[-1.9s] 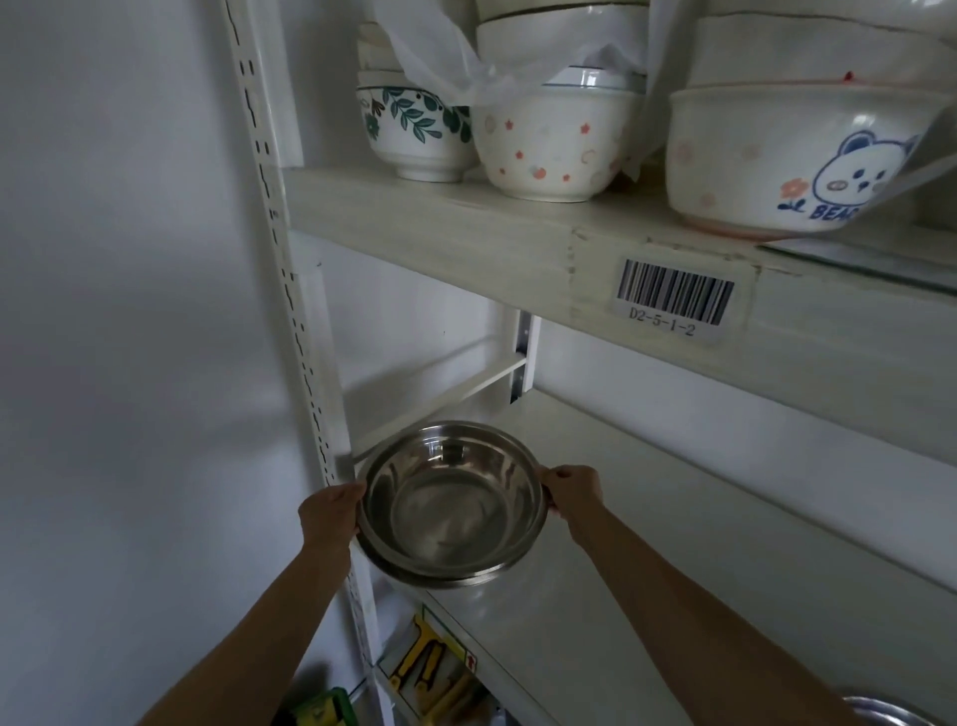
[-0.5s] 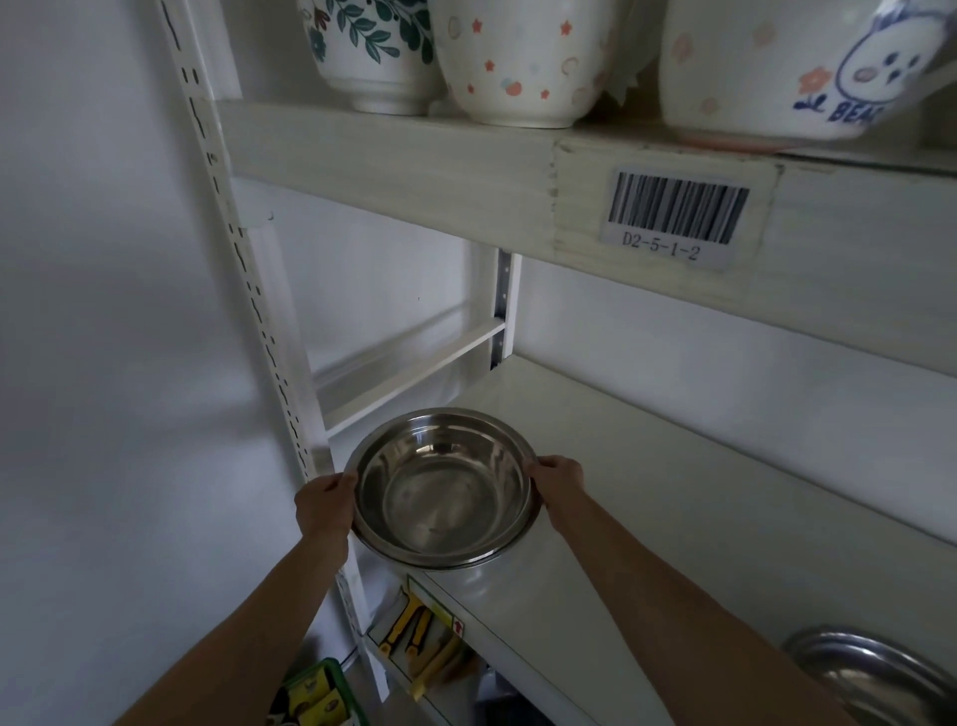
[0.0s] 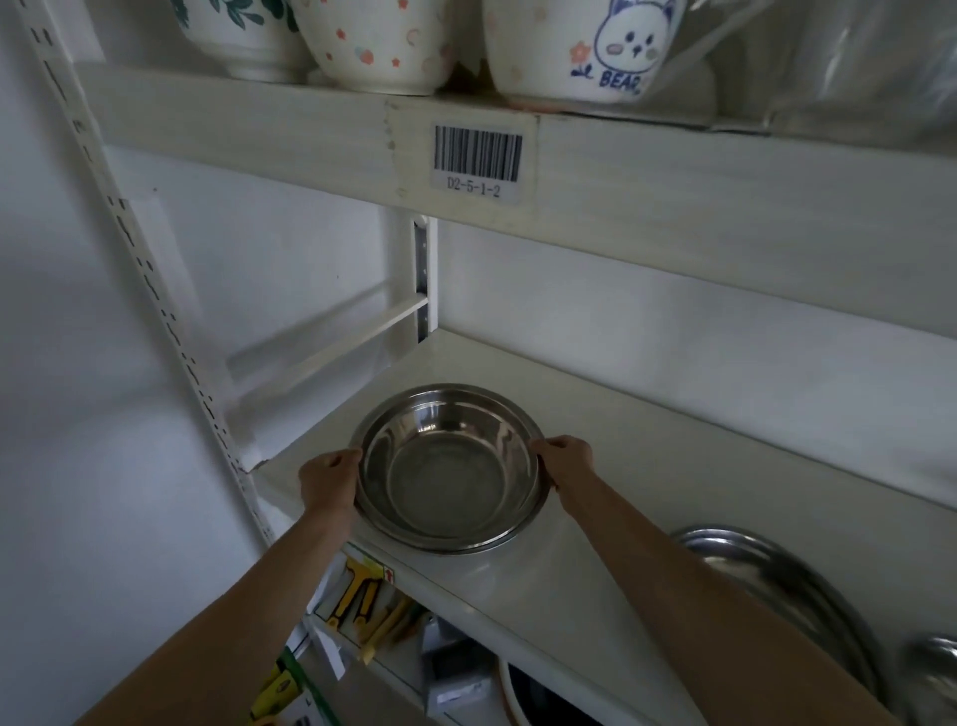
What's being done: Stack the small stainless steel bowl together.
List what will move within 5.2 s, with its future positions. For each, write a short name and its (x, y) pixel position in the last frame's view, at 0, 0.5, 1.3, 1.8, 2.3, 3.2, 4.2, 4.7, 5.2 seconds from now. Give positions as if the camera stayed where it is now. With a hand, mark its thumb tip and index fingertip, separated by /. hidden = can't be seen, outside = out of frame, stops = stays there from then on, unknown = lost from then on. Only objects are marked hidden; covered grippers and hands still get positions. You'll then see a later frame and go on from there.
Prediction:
large stainless steel basin: (449, 467) (521, 506) (533, 528) stops
medium stainless steel basin: (778, 617) (778, 617) (778, 617) (778, 617) (773, 645) (764, 548) (527, 515) (523, 519) (523, 522)
left hand: (359, 455)/(365, 468) (428, 477)/(430, 493) (457, 451)/(434, 450) (685, 628)/(678, 632) (699, 664)/(690, 665) (676, 548)/(669, 552) (440, 498)/(436, 513) (440, 503)/(432, 510) (441, 503)/(425, 502)
right hand: (530, 446)/(533, 449) (599, 475)/(612, 495) (628, 497)/(650, 526) (815, 533)/(822, 563) (868, 626)/(851, 631) (861, 534)/(852, 535) (619, 514)/(615, 522) (612, 521)/(617, 528) (619, 510)/(633, 509)

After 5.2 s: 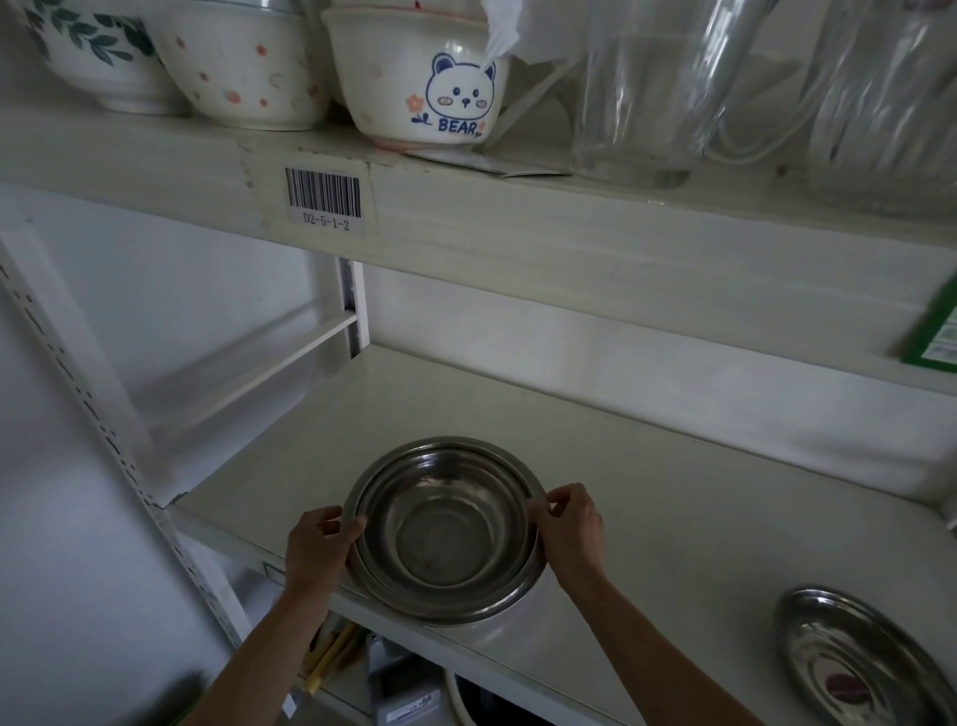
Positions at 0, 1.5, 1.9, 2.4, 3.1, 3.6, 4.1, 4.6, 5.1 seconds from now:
large stainless steel basin: (446, 530) (590, 575) (594, 575) stops
medium stainless steel basin: (446, 527) (587, 569) (590, 570) stops
small steel bowl with red sticker: (863, 663) (863, 663) (863, 663) (863, 663) (863, 663) (855, 669) (882, 651) (776, 552) (622, 511)
smallest stainless steel bowl: outside outside outside outside outside outside outside outside (807, 547)
left hand: (365, 517)/(350, 518) (503, 524)/(501, 522) (501, 502)/(486, 487) (675, 546)/(672, 544) (824, 665)/(776, 666) (810, 688)/(784, 677) (829, 667)/(853, 689) (726, 571)/(742, 581) (589, 527)/(593, 520)
right hand: (535, 505)/(548, 503) (697, 588)/(691, 596) (714, 582)/(714, 580) (835, 597)/(824, 592) outside outside outside outside (863, 591)/(845, 595)

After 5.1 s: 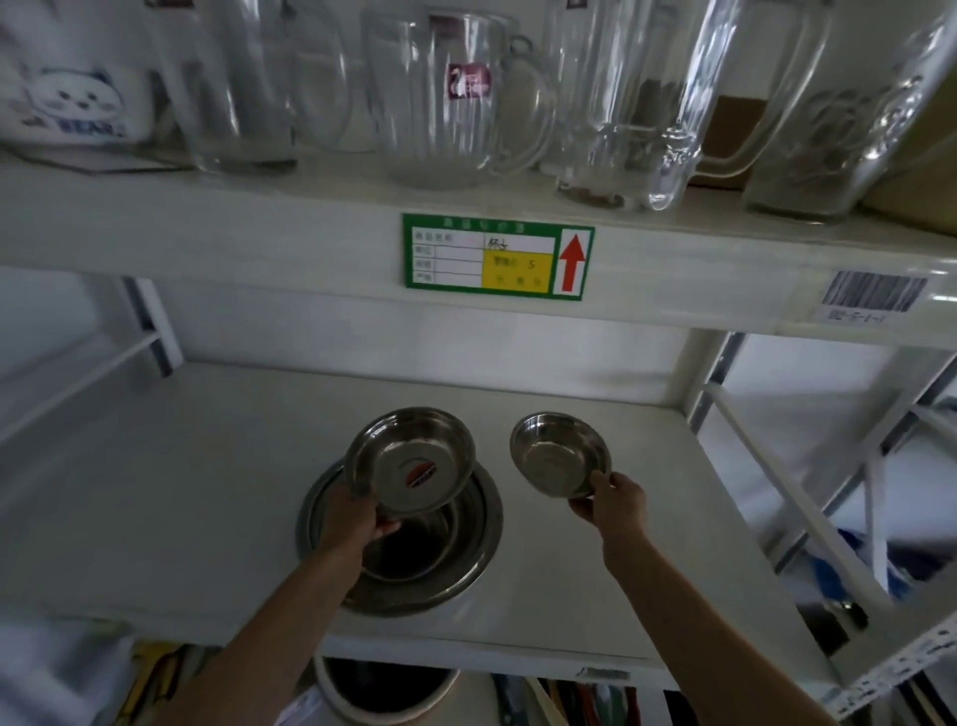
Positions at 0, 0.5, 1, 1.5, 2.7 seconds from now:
small steel bowl with red sticker: (410, 461) (393, 497) (403, 526) stops
smallest stainless steel bowl: (559, 454) (484, 449) (438, 466) (406, 512) (409, 519)
left hand: (382, 482)/(386, 475) (350, 512)/(351, 498) (359, 523)/(347, 526) (327, 499)/(323, 504) (364, 507)/(299, 483)
right hand: (593, 475)/(582, 481) (517, 465)/(505, 469) (471, 473)/(465, 481) (444, 504)/(444, 517) (451, 503)/(491, 488)

